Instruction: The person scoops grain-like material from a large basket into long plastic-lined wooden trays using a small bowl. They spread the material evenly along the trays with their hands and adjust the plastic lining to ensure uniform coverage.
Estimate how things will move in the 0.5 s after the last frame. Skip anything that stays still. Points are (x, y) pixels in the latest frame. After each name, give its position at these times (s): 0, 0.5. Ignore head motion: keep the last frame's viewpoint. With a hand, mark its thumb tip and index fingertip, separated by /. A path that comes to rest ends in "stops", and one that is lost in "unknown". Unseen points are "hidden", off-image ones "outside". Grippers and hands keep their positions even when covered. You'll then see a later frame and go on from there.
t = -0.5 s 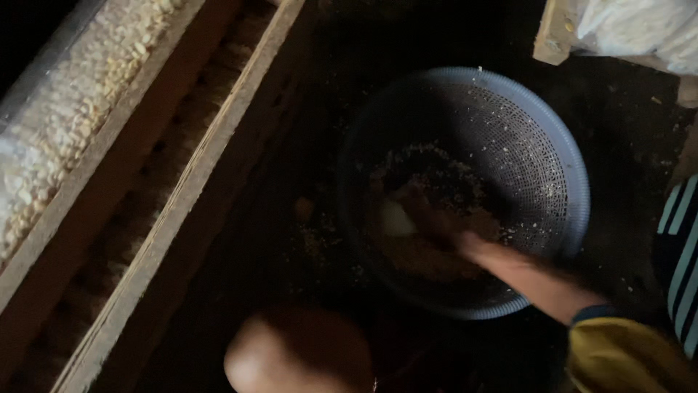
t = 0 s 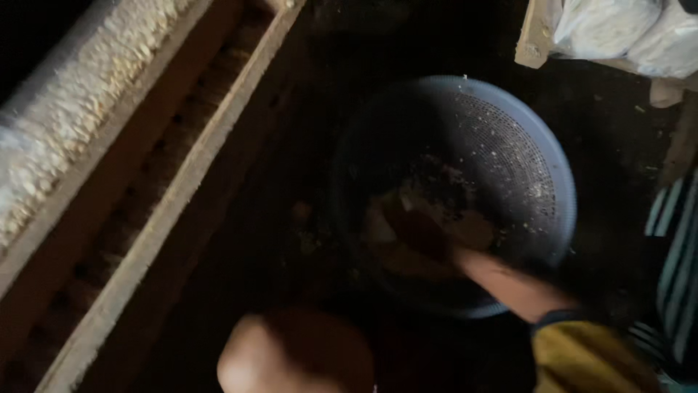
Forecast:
large blue plastic basket: (454, 196) (464, 209)
small white bowl: (386, 222) (457, 217)
right hand: (389, 205)/(387, 217) (474, 242)/(485, 204)

